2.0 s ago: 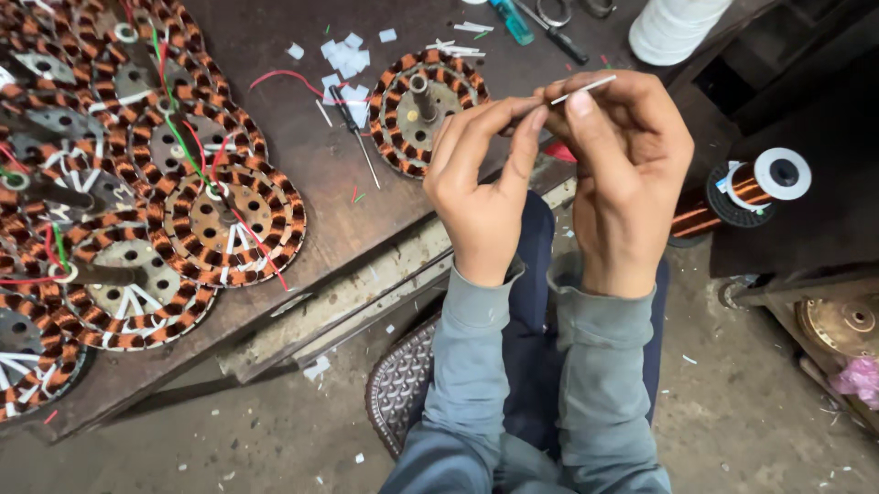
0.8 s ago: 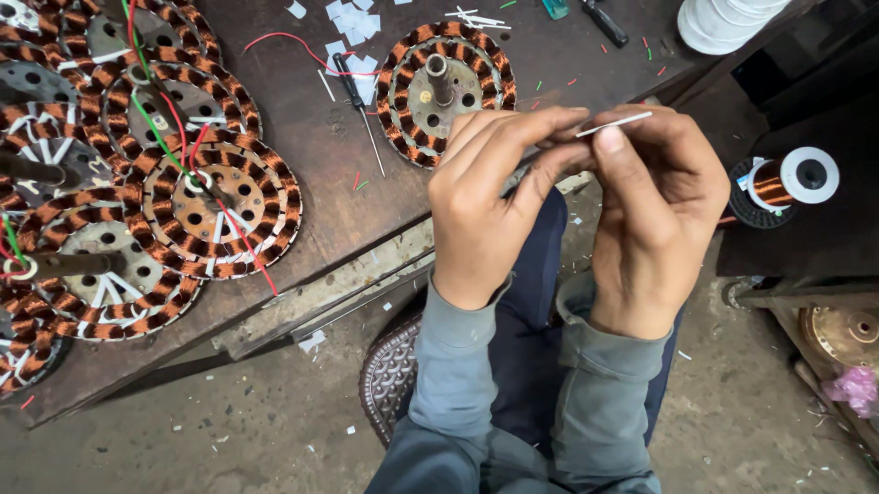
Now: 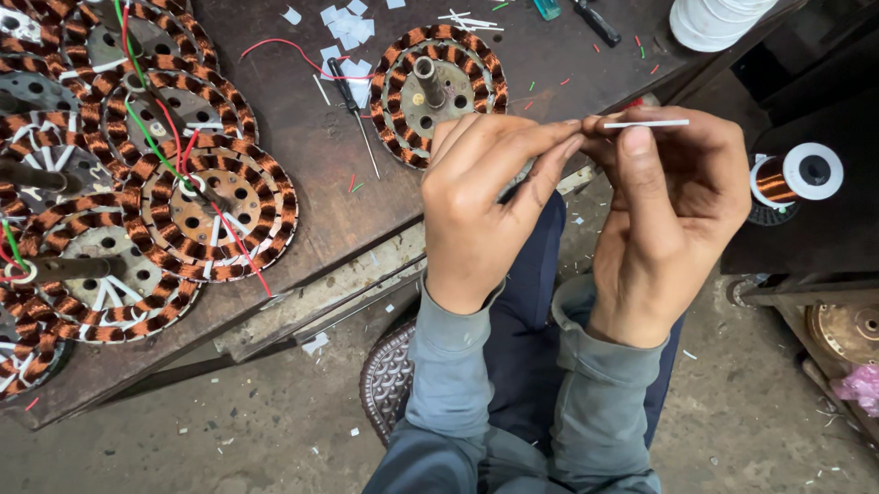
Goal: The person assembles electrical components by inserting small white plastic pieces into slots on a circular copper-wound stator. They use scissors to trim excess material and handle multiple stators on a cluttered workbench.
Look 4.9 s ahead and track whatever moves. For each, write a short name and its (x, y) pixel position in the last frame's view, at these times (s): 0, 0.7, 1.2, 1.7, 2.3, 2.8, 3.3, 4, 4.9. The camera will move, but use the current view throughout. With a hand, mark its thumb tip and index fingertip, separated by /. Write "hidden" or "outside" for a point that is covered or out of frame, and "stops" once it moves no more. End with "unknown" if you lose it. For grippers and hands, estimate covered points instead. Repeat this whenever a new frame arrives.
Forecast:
small white insulating sleeve: (646, 123) (638, 126) (624, 130) (597, 137) (610, 142) (608, 145) (588, 148) (610, 135) (574, 152)
left hand: (569, 148)/(563, 126) (569, 145)/(564, 127) (571, 150)/(563, 133) (561, 162)/(548, 132) (557, 169)/(543, 153) (550, 162)/(542, 150) (556, 159)/(543, 145) (558, 160)/(545, 145) (545, 160)/(541, 136)
right hand: (638, 135)/(648, 131) (631, 139)/(647, 122) (616, 140)/(635, 129) (590, 147)/(602, 144) (607, 152)/(611, 153) (601, 156)/(611, 148) (575, 157)/(594, 151) (585, 149)/(669, 146) (560, 163)/(591, 124)

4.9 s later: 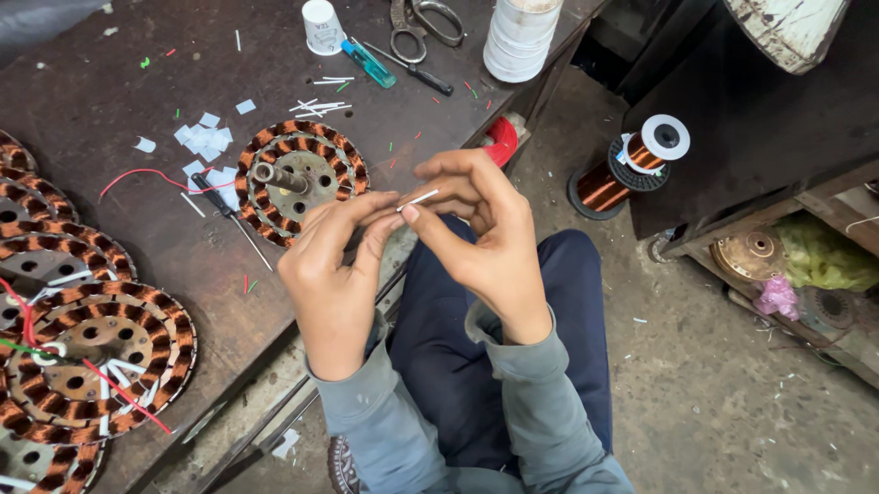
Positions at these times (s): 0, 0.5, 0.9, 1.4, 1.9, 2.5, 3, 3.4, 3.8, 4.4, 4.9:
small white insulating sleeve: (418, 200) (401, 197) (406, 200) (393, 214) (396, 208) hidden hidden hidden hidden hidden hidden
left hand: (396, 216)/(383, 197) (383, 211)/(372, 203) (391, 220)/(379, 205) (394, 222)/(380, 204) (385, 219)/(372, 207) (362, 221)/(349, 213) (313, 223)/(306, 217) (312, 224)/(308, 217) (312, 222)/(307, 218) (299, 221)/(295, 220) (333, 223)/(308, 200)
right hand: (410, 214)/(424, 172) (422, 200)/(427, 175) (412, 210)/(418, 191) (408, 206)/(416, 198) (424, 197)/(432, 202) (416, 223)/(425, 222) (386, 209)/(387, 198) (351, 221)/(347, 209) (354, 210)/(353, 202) (352, 218)/(348, 209) (393, 191)/(396, 179)

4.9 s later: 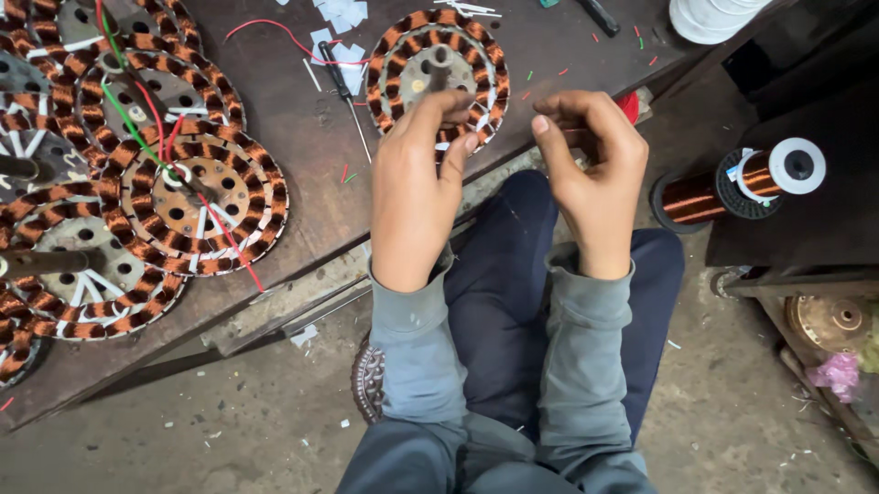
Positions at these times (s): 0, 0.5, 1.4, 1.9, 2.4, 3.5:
left hand: (474, 130)/(461, 96) (469, 124)/(462, 97) (487, 278)/(485, 262) (409, 103)/(406, 97) (476, 118)/(460, 88) (484, 145)/(466, 108)
right hand: (538, 120)/(547, 108) (560, 116)/(570, 104) unknown

